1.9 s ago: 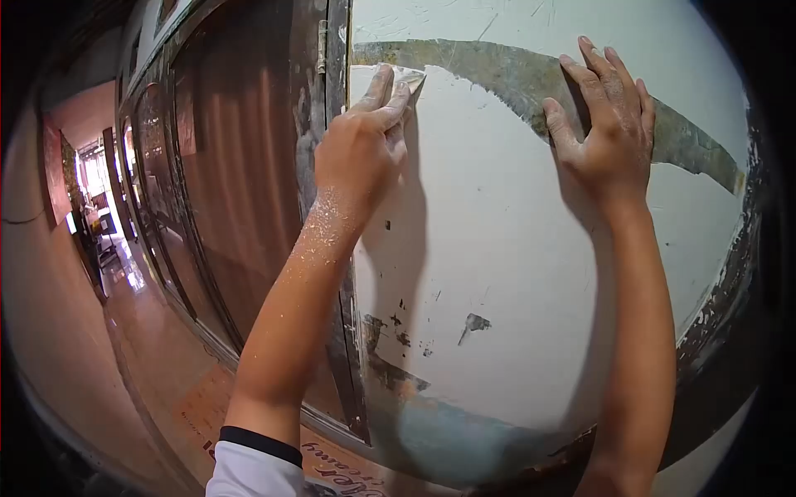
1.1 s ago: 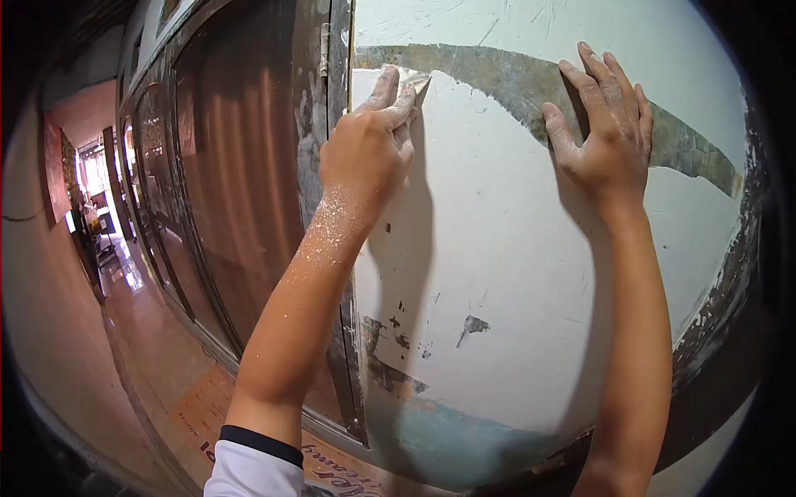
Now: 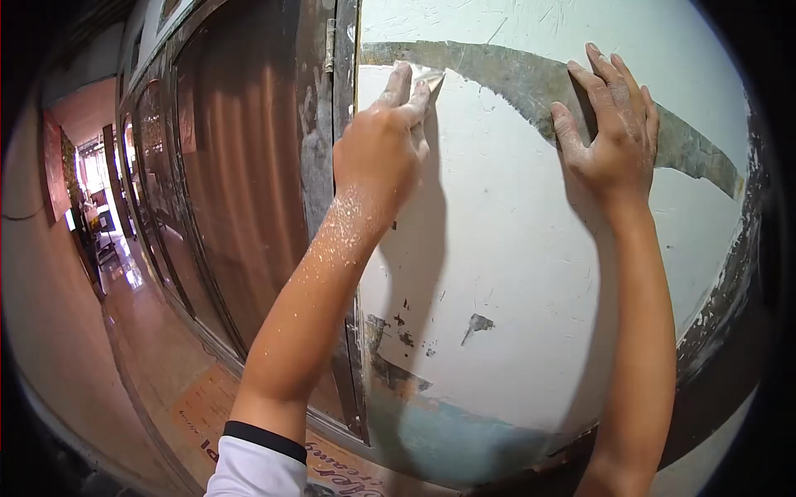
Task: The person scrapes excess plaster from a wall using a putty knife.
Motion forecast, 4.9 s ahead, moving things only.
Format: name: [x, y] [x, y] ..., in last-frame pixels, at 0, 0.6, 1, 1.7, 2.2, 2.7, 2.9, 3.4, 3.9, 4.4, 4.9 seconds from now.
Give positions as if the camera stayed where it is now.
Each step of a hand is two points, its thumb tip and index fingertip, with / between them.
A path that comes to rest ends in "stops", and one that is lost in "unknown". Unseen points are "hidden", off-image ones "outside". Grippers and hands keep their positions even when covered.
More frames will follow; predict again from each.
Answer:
plaster-covered putty knife: [423, 82] [424, 84] [426, 80] [430, 85] [433, 82] [437, 80] [438, 86] [441, 88] [448, 90] [450, 89] [454, 87]
left hand: [406, 120]/[421, 87] [408, 126]/[423, 96] [411, 121]/[427, 89] [415, 126]/[432, 96] [423, 116]/[437, 90] [422, 120]/[438, 94] [425, 121]/[437, 98] [428, 128]/[442, 99] [439, 128]/[448, 102] stops

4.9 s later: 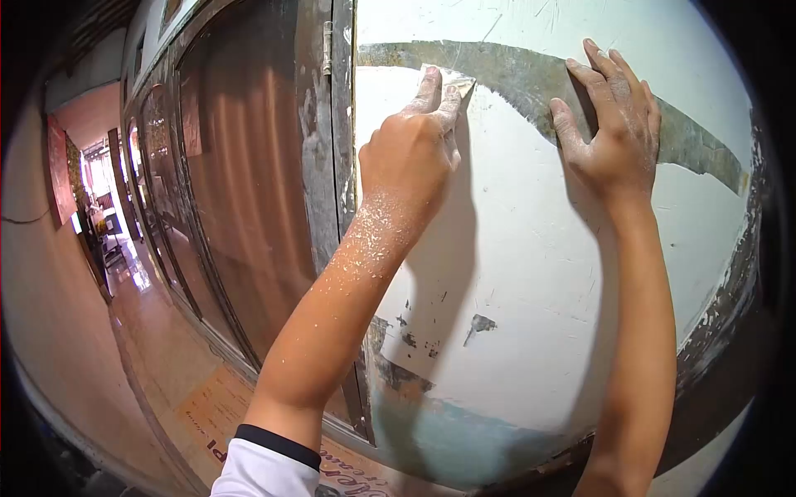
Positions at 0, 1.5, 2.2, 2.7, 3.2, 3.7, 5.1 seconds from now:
plaster-covered putty knife: [450, 86] [461, 93] [467, 104] [467, 101] [471, 104] [479, 101] [489, 110]
left hand: [437, 128]/[448, 100] [442, 148]/[458, 112] [449, 151]/[466, 117] [449, 158]/[467, 118] [451, 164]/[470, 122] [459, 154]/[475, 120] [466, 159]/[486, 123]
right hand: [562, 101]/[571, 63] [631, 99]/[628, 52] [634, 100]/[630, 54] unknown

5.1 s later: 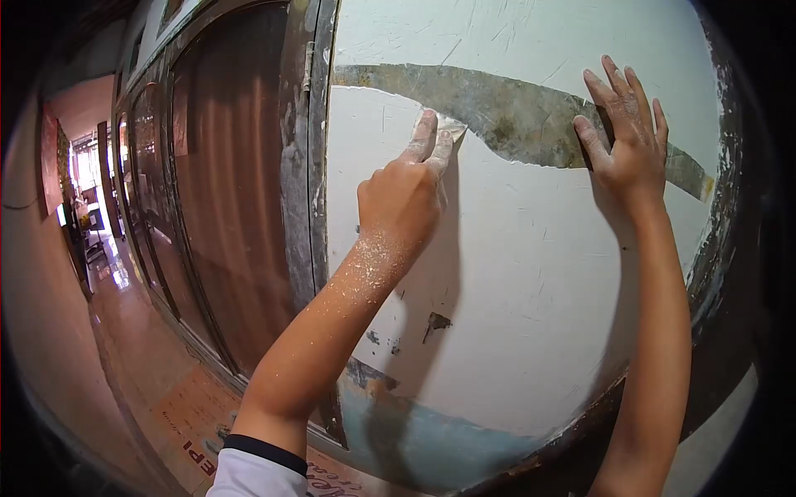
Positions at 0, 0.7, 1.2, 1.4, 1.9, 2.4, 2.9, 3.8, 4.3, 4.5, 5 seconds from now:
plaster-covered putty knife: [444, 127] [447, 133] [449, 137] [452, 133] [453, 142] [455, 134] [456, 147] [466, 144] [470, 158] [473, 150] [476, 161]
left hand: [421, 170]/[442, 138] [426, 176]/[443, 142] [424, 187]/[447, 149] [428, 183]/[450, 146] [428, 190]/[451, 153] [434, 188]/[453, 146] [435, 198]/[456, 159] [441, 196]/[462, 157] [444, 210]/[470, 166] [444, 202]/[470, 161] [450, 213]/[476, 172]

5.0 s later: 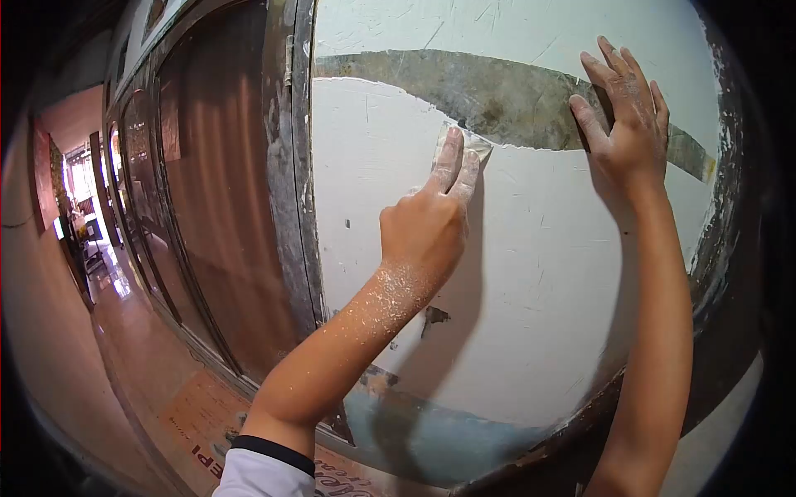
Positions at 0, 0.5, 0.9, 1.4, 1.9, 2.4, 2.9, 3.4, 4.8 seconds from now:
plaster-covered putty knife: [465, 147] [479, 134] [486, 156] [551, 161] [618, 177] [611, 170] [609, 172] [609, 169] [590, 167]
left hand: [441, 203]/[466, 158] [455, 193]/[479, 144] [476, 194]/[487, 151] [515, 144]/[521, 134] [419, 156]/[405, 109] [420, 174]/[410, 123] stops
right hand: [578, 97]/[584, 57] [580, 97]/[585, 58] [581, 102]/[585, 67] [545, 225]/[573, 186] [617, 206]/[618, 168] [617, 200]/[610, 160] [610, 203]/[607, 168] [611, 206]/[607, 170] [590, 199]/[586, 162]

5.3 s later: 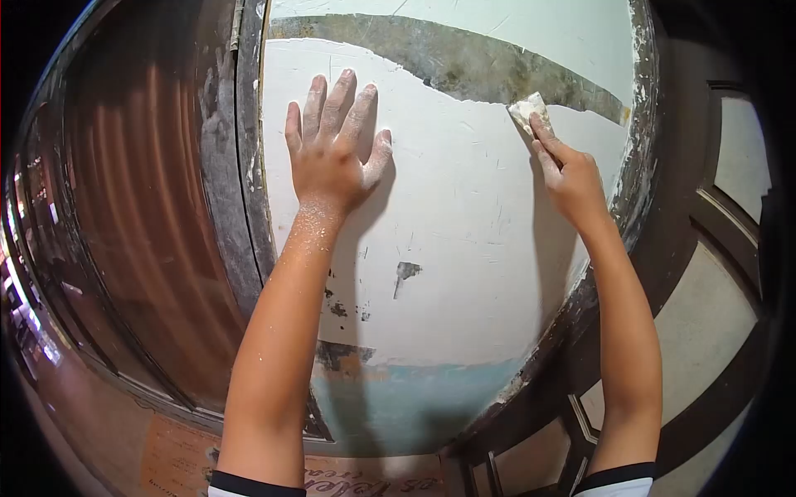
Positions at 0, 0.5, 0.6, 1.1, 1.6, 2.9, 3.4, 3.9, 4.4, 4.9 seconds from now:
plaster-covered putty knife: [532, 118] [527, 119] [527, 118] [524, 120] [520, 120] [509, 123] [505, 122] [501, 120] [498, 114] [493, 109]
right hand: [536, 146]/[529, 117] [534, 152]/[527, 120] [534, 149]/[526, 119] [528, 151]/[522, 122] [529, 152]/[521, 123] [509, 148]/[507, 118] [505, 150]/[500, 121] [503, 150]/[496, 121] [502, 147]/[494, 117] [505, 146]/[490, 115]

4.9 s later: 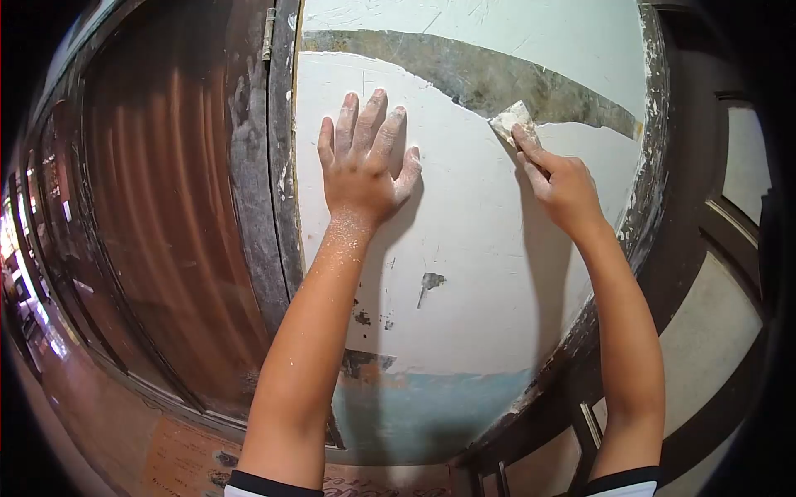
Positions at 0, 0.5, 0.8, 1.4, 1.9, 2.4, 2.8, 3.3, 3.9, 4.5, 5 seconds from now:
plaster-covered putty knife: [516, 127] [503, 117] [495, 112] [480, 105] [477, 100] [461, 89] [458, 88] [437, 73] [422, 61] [401, 52] [380, 46]
left hand: [408, 151]/[402, 111] [407, 153]/[399, 112] [406, 154]/[398, 114] [407, 156]/[399, 115] [407, 155]/[398, 116] [389, 184]/[384, 138] [386, 206]/[380, 158] stops
right hand: [527, 163]/[513, 132] [521, 155]/[499, 122] [512, 148]/[492, 116] [491, 138]/[475, 111] [496, 134]/[475, 106] [482, 126]/[460, 98] [471, 119]/[453, 94] [457, 106]/[435, 80] [447, 93]/[422, 65] [426, 74]/[402, 57] [409, 69]/[383, 52]

